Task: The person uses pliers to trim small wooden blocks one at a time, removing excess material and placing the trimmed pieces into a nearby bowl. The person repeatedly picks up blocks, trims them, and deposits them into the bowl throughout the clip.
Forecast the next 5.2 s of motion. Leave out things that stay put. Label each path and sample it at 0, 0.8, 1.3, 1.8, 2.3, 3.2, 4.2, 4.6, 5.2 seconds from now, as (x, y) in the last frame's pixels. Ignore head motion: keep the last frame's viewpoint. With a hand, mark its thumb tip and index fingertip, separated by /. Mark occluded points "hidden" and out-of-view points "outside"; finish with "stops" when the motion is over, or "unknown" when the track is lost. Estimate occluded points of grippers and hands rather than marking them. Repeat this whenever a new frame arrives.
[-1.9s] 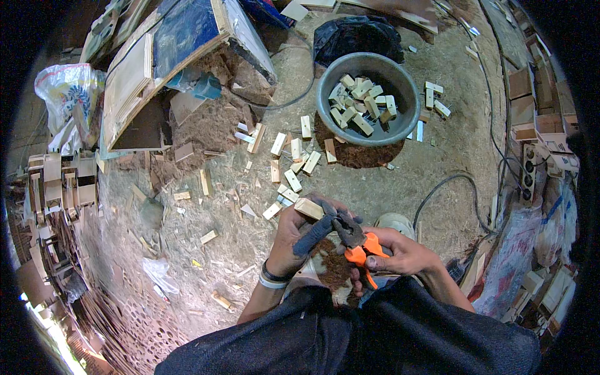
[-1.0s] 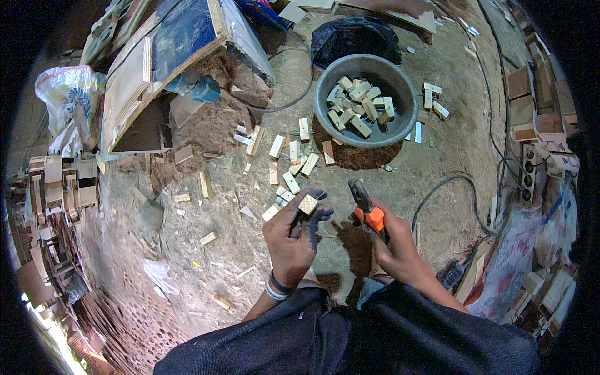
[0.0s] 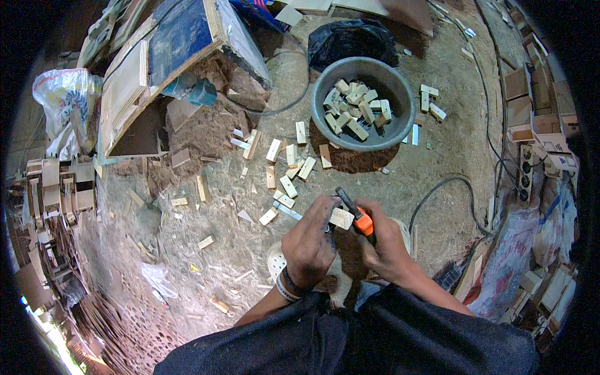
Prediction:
orange-handled pliers: (359, 218) (390, 192) (377, 199) (361, 225) (361, 237) (373, 212) (371, 205) (392, 185) (384, 190)
small wooden block: (291, 156) (290, 152) (282, 163) (316, 182) (319, 183) (325, 195) (339, 193) (358, 137) hidden
left hand: (320, 224)/(331, 194) (291, 155)/(283, 140) (282, 167)/(288, 159) (326, 189)/(329, 175) (336, 207)/(336, 177) (330, 202)/(327, 182) (345, 212)/(337, 189) (351, 167)/(337, 125) (299, 136)/(292, 127)
right hand: (362, 234)/(358, 200) (381, 205)/(389, 186) (369, 214)/(376, 193) (361, 243)/(353, 214) (363, 257)/(346, 232) (373, 231)/(367, 202) (377, 226)/(370, 189) (385, 199)/(388, 183) (379, 205)/(381, 191)

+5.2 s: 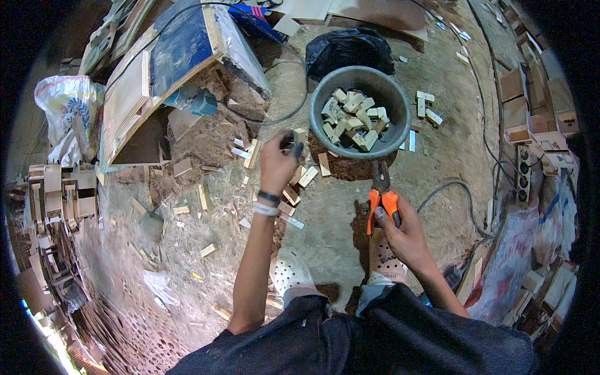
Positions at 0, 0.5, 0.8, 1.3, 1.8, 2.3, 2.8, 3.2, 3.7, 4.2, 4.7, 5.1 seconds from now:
orange-handled pliers: (382, 196) (361, 219) (357, 235) (364, 222) (366, 218) (366, 210) (360, 222) (366, 208) (371, 210) (370, 210) (376, 202) (387, 193)
small wooden block: (296, 141) (307, 190) (317, 197) (316, 193) (314, 194) (325, 201) (319, 199) (323, 199) (320, 203) (331, 205) (331, 203) (355, 167)
left hand: (299, 145)/(292, 137) (316, 186)/(317, 173) (328, 202)/(327, 183) (330, 200)/(320, 178) (325, 202)/(312, 177) (335, 208)/(324, 182) (329, 207)/(316, 180) (336, 205)/(318, 181) (334, 208)/(317, 184) (346, 212)/(329, 187) (346, 211)/(326, 184) (362, 175)/(340, 134)
right hand: (378, 212)/(379, 197) (361, 232)/(361, 213) (360, 253)/(349, 240) (365, 237)/(359, 220) (378, 229)/(366, 200) (377, 233)/(367, 192) (362, 242)/(358, 213) (374, 227)/(364, 188) (378, 229)/(369, 192) (375, 230)/(369, 193) (371, 217)/(372, 187) (380, 206)/(388, 183)

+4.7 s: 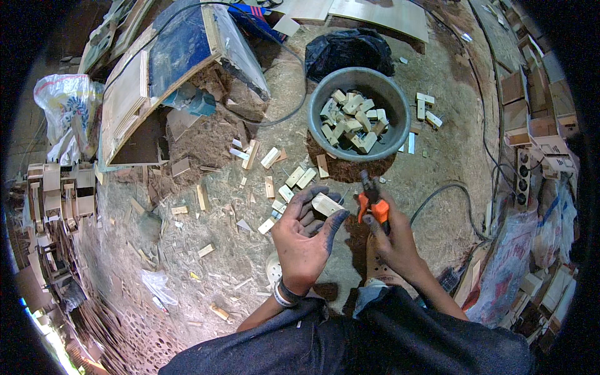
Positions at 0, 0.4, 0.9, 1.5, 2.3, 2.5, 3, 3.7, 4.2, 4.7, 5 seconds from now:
orange-handled pliers: (374, 204) (385, 195) (383, 198) (371, 207) (351, 244) (352, 247) (359, 255) (466, 174) (357, 250) (360, 259) (361, 256)
small wooden block: (328, 206) (353, 170) hidden hidden hidden hidden hidden hidden hidden hidden hidden
small wooden block: (286, 193) (286, 193) (287, 195) (301, 190) (312, 205) (313, 207) (311, 209) (274, 232) (314, 207) stops
left hand: (344, 214)/(324, 187) (360, 178)/(338, 137) (293, 210)/(294, 190) (297, 204)/(293, 185) (323, 217)/(325, 199) (322, 218)/(327, 201) (317, 223)/(323, 208) (293, 234)/(291, 226) (334, 223)/(325, 204) (334, 235)/(321, 209) (335, 224)/(325, 204)
right hand: (369, 220)/(371, 190) (378, 208)/(386, 186) (376, 210)/(378, 191) (364, 221)/(367, 201) (353, 261)/(339, 246) (356, 261)/(336, 253) (373, 271)/(333, 264) (458, 175)/(453, 171) (361, 272)/(347, 258) (366, 281)/(339, 266) (364, 273)/(344, 252)

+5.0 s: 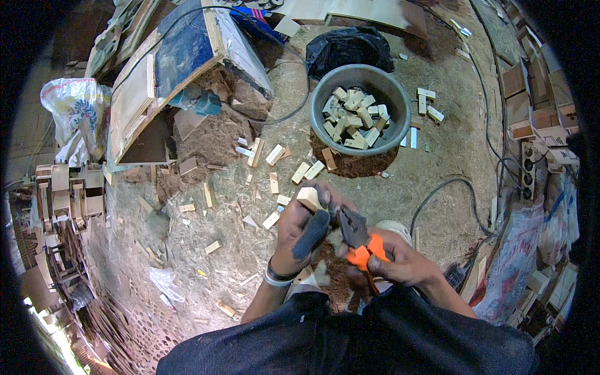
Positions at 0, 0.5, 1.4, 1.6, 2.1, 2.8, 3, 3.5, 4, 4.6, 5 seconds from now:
orange-handled pliers: (362, 247) (377, 226) (376, 212) (372, 214) (374, 216) (388, 195) (392, 199) (378, 203) (377, 208) (371, 196) (352, 210)
small wooden block: (310, 200) (333, 209) (339, 209) (343, 208) (343, 207) (331, 168) (304, 121) (279, 103) (327, 96) hidden hidden
small wooden block: (300, 172) (300, 172) (300, 172) (300, 172) (300, 172) (300, 172) (300, 172) (300, 172) (301, 173) (301, 173) (288, 192)
left hand: (335, 215)/(325, 196) (337, 218)/(336, 191) (346, 225)/(339, 192) (347, 225)/(341, 192) (348, 220)/(339, 191) (326, 167)/(328, 155) (274, 124)/(282, 116) (273, 136)/(263, 124) (314, 119)/(311, 102) (298, 180)/(298, 164) (277, 184)/(298, 177)
right hand: (364, 264)/(346, 245) (382, 242)/(373, 207) (378, 232)/(374, 185) (376, 235)/(370, 187) (363, 232)/(366, 213) (377, 209)/(375, 196) (381, 211)/(377, 200) (368, 215)/(367, 206) (368, 221)/(368, 214) (360, 211)/(361, 206) (347, 229)/(345, 221)

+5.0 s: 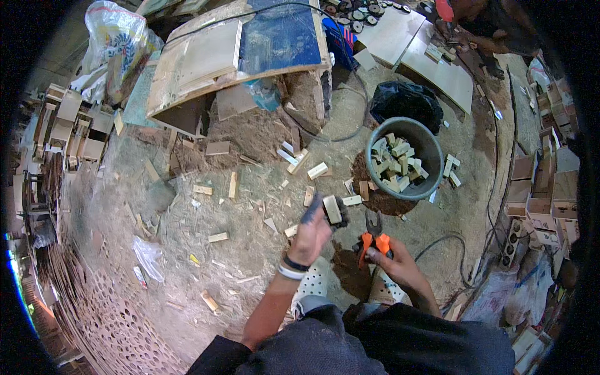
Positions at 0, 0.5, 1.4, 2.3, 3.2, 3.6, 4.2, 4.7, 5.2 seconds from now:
orange-handled pliers: (375, 240) (372, 258) (374, 265) (375, 237) (378, 240) (378, 240) (387, 229) (398, 236) (380, 234)
small wooden block: (332, 210) (343, 213) (344, 216) (348, 226) (360, 239) (363, 239) (345, 222) (353, 224) (350, 220)
left hand: (319, 199)/(338, 198) (348, 227)/(355, 211) (349, 229)/(353, 219) (360, 232)/(355, 215) (354, 245)/(363, 226) (357, 245)/(362, 225) (349, 233)/(348, 211) stops
right hand: (368, 255)/(365, 248) (369, 274)/(359, 268) (375, 283)/(355, 278) (370, 251)/(370, 233) (376, 251)/(376, 229) (373, 255)/(372, 233) (382, 245)/(384, 216) (399, 241)/(396, 211) (395, 238)/(387, 208)

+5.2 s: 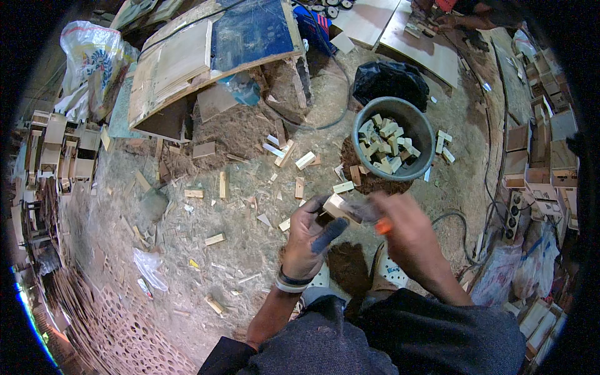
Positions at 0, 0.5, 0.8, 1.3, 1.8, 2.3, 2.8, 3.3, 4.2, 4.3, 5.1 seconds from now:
orange-handled pliers: (374, 219) (371, 219) (410, 198) (443, 190) (424, 189) (402, 204) (377, 216) (359, 260) (368, 256) (371, 248) (363, 255)
small wooden block: (340, 208) (342, 205) (345, 210) (352, 214) (371, 189) hidden hidden hidden hidden hidden hidden
small wooden block: (286, 224) (286, 224) (286, 224) (286, 224) (286, 224) (286, 222) (288, 211) (323, 215) (327, 220) (328, 218) (319, 224)
left hand: (343, 222)/(337, 196) (347, 224)/(340, 194) (345, 224)/(342, 195) (355, 226)/(351, 199) (376, 200)/(367, 172) (291, 216)/(286, 205) (294, 220)/(289, 206) (328, 222)/(331, 209) (336, 228)/(332, 211) (334, 227)/(327, 209) (330, 232)/(327, 217)
right hand: (391, 222)/(378, 192) (392, 212)/(377, 191) (404, 202)/(398, 177) (408, 195)/(410, 175) (417, 191)/(417, 166) (394, 209)/(392, 204) (367, 227)/(368, 214) (358, 279)/(345, 257) (371, 273)/(353, 263) (375, 248)/(368, 235) (366, 274)/(352, 270)

